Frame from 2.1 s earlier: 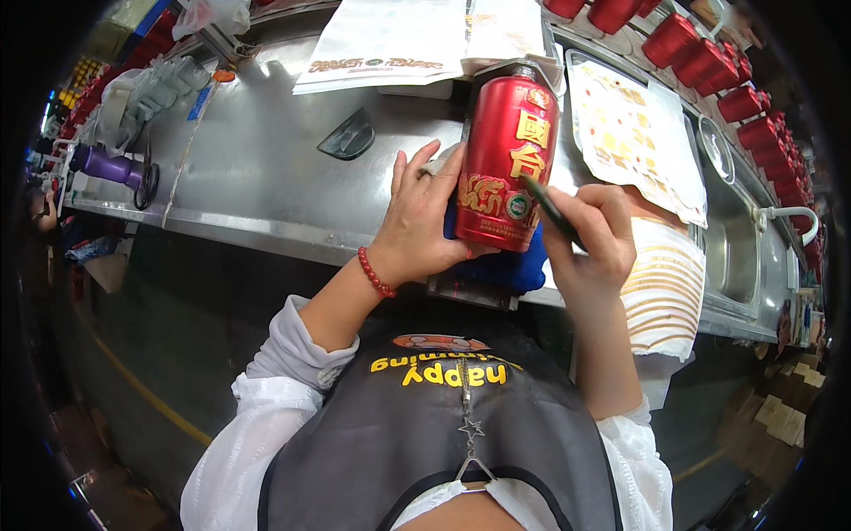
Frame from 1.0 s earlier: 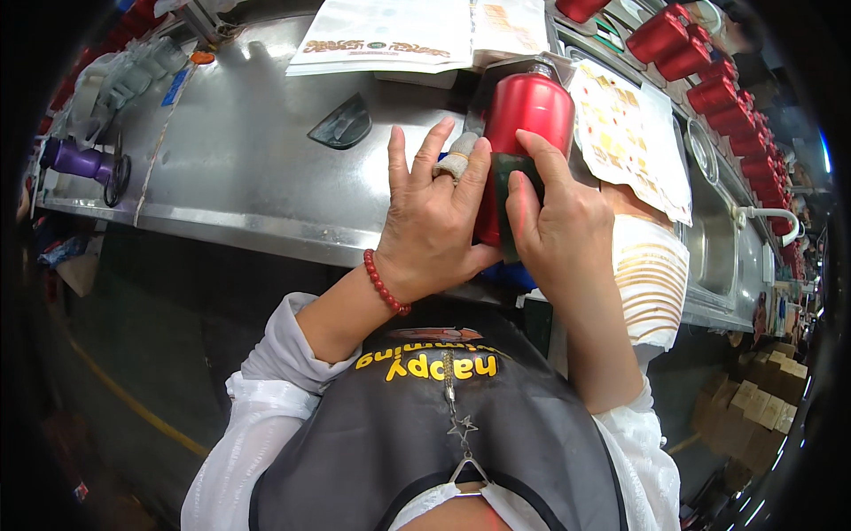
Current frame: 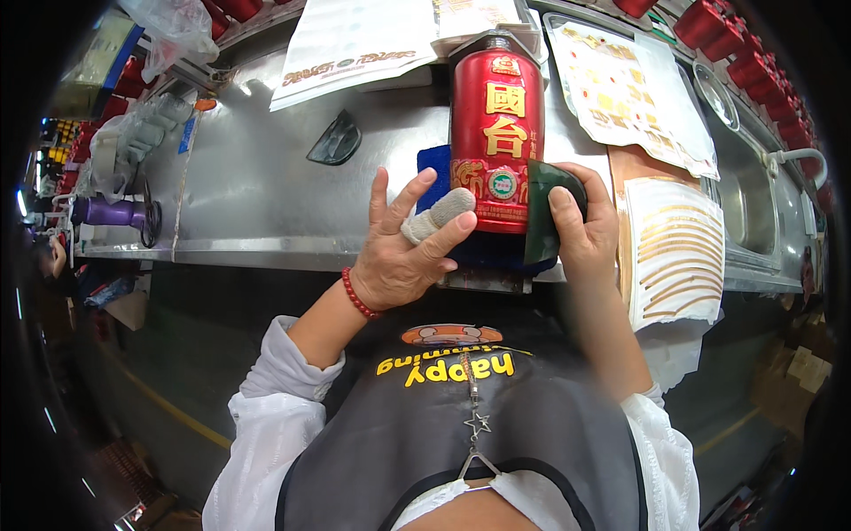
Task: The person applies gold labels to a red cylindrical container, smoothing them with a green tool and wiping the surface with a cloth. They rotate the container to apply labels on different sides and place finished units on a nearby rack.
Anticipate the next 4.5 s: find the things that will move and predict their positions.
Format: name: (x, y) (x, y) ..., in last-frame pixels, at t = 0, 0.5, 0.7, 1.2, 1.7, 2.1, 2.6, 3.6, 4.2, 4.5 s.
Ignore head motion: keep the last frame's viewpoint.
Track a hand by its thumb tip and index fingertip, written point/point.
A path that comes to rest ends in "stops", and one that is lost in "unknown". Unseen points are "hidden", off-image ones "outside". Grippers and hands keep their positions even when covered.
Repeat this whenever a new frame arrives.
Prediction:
red bottle with gold lettering: (496, 137) (498, 127) (507, 136) (548, 163) (492, 132) (502, 135) stops
green plastic scraper: (549, 207) (642, 233) hidden hidden hidden hidden hidden hidden hidden hidden
thin gold strip decal: (678, 312) (668, 312) (666, 312) (656, 310) (654, 298) (512, 271) (498, 222) (485, 223) (507, 224) (506, 223)
left hand: (456, 259)/(478, 222) (492, 225)/(535, 227) (491, 221)/(531, 229) (527, 273)/(554, 277) (457, 222)/(427, 151) (522, 289)/(519, 231) (464, 219)/(450, 220) (473, 240)/(446, 158) (501, 225)/(447, 144) (496, 222)/(451, 147)
right hand: (554, 187)/(550, 169) (641, 223)/(632, 191) (687, 299)/(677, 284) (664, 314)/(672, 308) (667, 311)/(671, 312) (552, 270)/(562, 265) (527, 226)/(537, 223) (525, 225)/(541, 226) (545, 226)/(556, 223) (546, 226)/(561, 226)

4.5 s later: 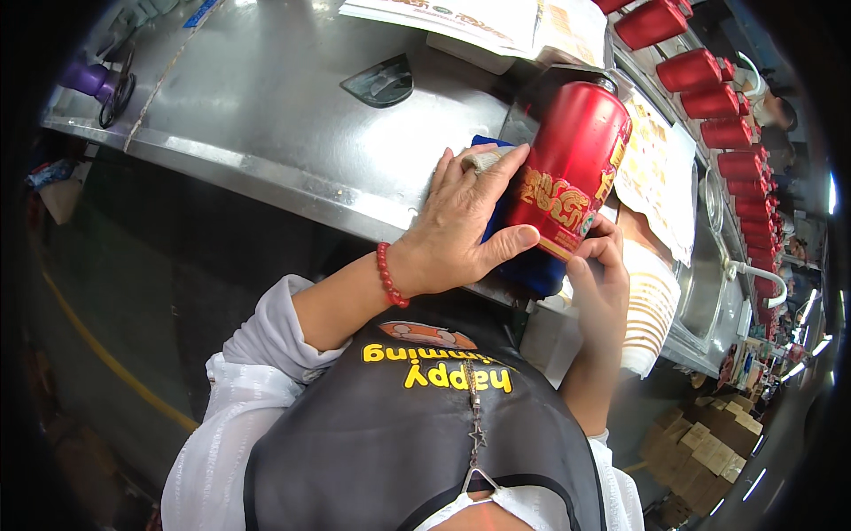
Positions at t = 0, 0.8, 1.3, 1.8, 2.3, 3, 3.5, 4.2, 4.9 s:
thin gold strip decal: (553, 248) (549, 247) (546, 246) (540, 243) (540, 246) (547, 252) (542, 247) (547, 250) (534, 244)
left hand: (535, 241)/(517, 149) (531, 232)/(514, 145) (531, 229)/(512, 144) (524, 231)/(513, 155) (478, 250)/(510, 233) (497, 253)/(518, 273) (505, 243)/(529, 256) (498, 245)/(515, 267) (482, 244)/(499, 260)

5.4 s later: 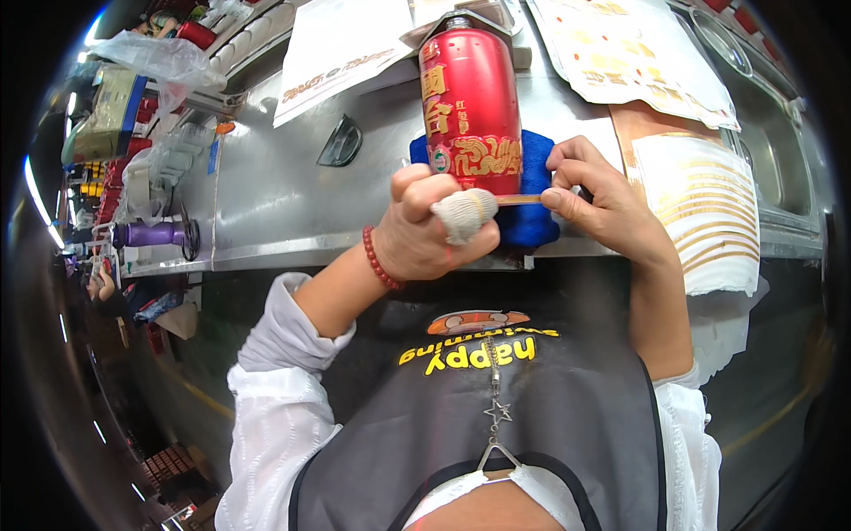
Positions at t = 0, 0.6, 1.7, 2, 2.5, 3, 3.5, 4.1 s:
thin gold strip decal: (515, 199) (511, 199) (509, 198) (496, 200) (492, 201) (488, 202) (491, 201) hidden
left hand: (468, 224)/(483, 232) (464, 220)/(476, 232) (468, 224)/(485, 232) (463, 222)/(478, 232) (501, 205)/(545, 184) (471, 195)/(425, 126) (477, 188)/(426, 116) (470, 226)/(494, 202)
right hand: (542, 200)/(564, 202) (535, 199)/(561, 199) (530, 200)/(558, 197) (525, 200)/(551, 196) (543, 188)/(549, 179) (529, 236)/(510, 191) stops

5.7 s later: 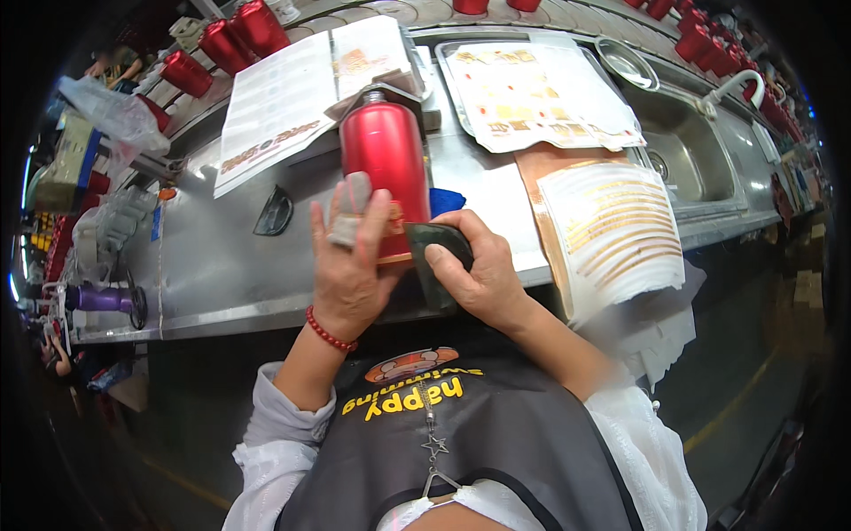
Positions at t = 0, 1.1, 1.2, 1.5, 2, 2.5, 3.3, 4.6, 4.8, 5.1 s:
red bottle with gold lettering: (386, 179) (407, 197) (407, 198) (401, 190) (384, 181) stops
thin gold strip decal: (394, 259) (407, 284) (407, 285) (408, 275) (400, 263) (404, 263) (392, 267) stops
square gold character decal: hidden (398, 30) (399, 29) (388, 24) (414, 144) (393, 177) (384, 170) stops
left hand: (405, 258)/(384, 194) (404, 285)/(362, 221) (404, 285)/(363, 220) (406, 277)/(355, 211) (413, 263)/(352, 194) (382, 259)/(341, 189) (373, 170)/(352, 136) (371, 180)/(342, 137) stops
right hand: (430, 250)/(431, 228) (394, 32)/(411, 32) (396, 29)/(412, 28) (390, 16)/(399, 12) (426, 145)/(438, 130) (389, 157)/(406, 144) (400, 195)/(388, 147) (408, 214)/(391, 161) stops

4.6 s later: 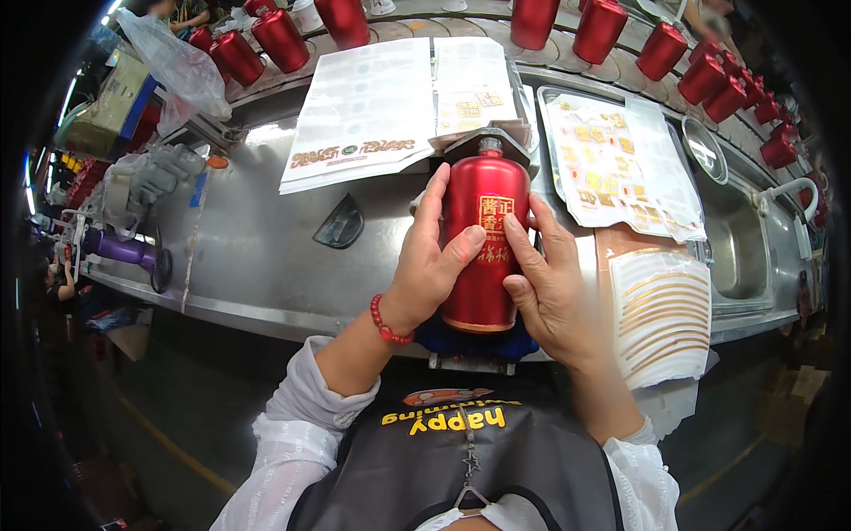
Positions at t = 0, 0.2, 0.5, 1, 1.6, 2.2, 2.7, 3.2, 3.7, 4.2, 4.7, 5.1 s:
red bottle with gold lettering: (484, 239) (493, 240) (500, 243) (505, 246) (508, 269) (493, 258) (485, 258) (507, 262) (477, 181) (245, 470) (311, 527) outside
green plastic scraper: hidden hidden hidden hidden (556, 239) (499, 306) (495, 271) (502, 267) hidden hidden hidden hidden
thin gold strip decal: (477, 327) (478, 325) (477, 326) (478, 326) (477, 323) (474, 327) (479, 323) (481, 323) (474, 363) (265, 412) hidden hidden
square gold character decal: (495, 227) (493, 227) (491, 227) (491, 225) (491, 220) (496, 227) (500, 209) (499, 223) (487, 280) hidden hidden hidden
left hand: (476, 231)/(447, 169) (475, 229)/(448, 174) (474, 226)/(447, 174) (484, 233)/(447, 171) (466, 223)/(449, 170) (470, 272)/(463, 177) (476, 320)/(437, 238) (473, 330)/(435, 232) (474, 180)/(478, 189) (219, 500)/(223, 488) (311, 530)/outside outside
right hand: (504, 277)/(503, 221) (501, 276)/(503, 219) (501, 275)/(503, 218) (502, 275)/(504, 216) (548, 233)/(556, 207) (515, 307)/(516, 299) (497, 243)/(505, 230) (516, 286)/(515, 270) outside (486, 136)/(494, 123) (448, 228)/(467, 204) (419, 214)/(438, 192)

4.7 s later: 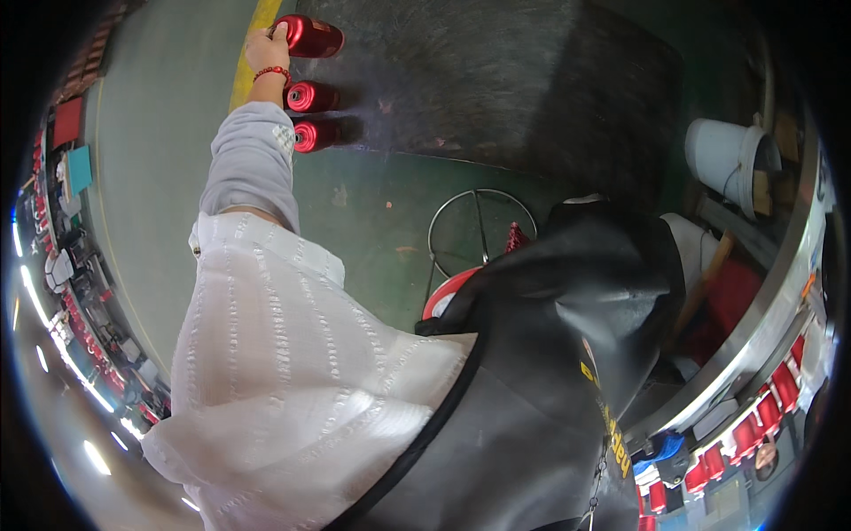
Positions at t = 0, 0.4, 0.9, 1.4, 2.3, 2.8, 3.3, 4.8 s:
red bottle with gold lettering: (308, 37) (277, 50) (267, 58) (309, 45) hidden hidden hidden hidden
plain red bottle: hidden hidden hidden (647, 519) (650, 447) (655, 444) (659, 437) (672, 429)
white backing paper sheet: (609, 495) (609, 495) (609, 495) (609, 495) (609, 495) (597, 476) (594, 483) hidden
left hand: (287, 23)/(273, 34) (261, 42)/(245, 56) (252, 50)/(235, 67) (686, 239)/(702, 219) (661, 473)/(677, 450) (662, 474)/(680, 445) (666, 471)/(682, 443) (673, 469)/(689, 445)
right hand: (663, 415)/(660, 413) (679, 410)/(677, 409) (685, 427)/(684, 423) outside/(667, 527) (642, 479)/(647, 465) (565, 487)/(572, 481) (563, 481)/(569, 480) (462, 491)/(466, 491)

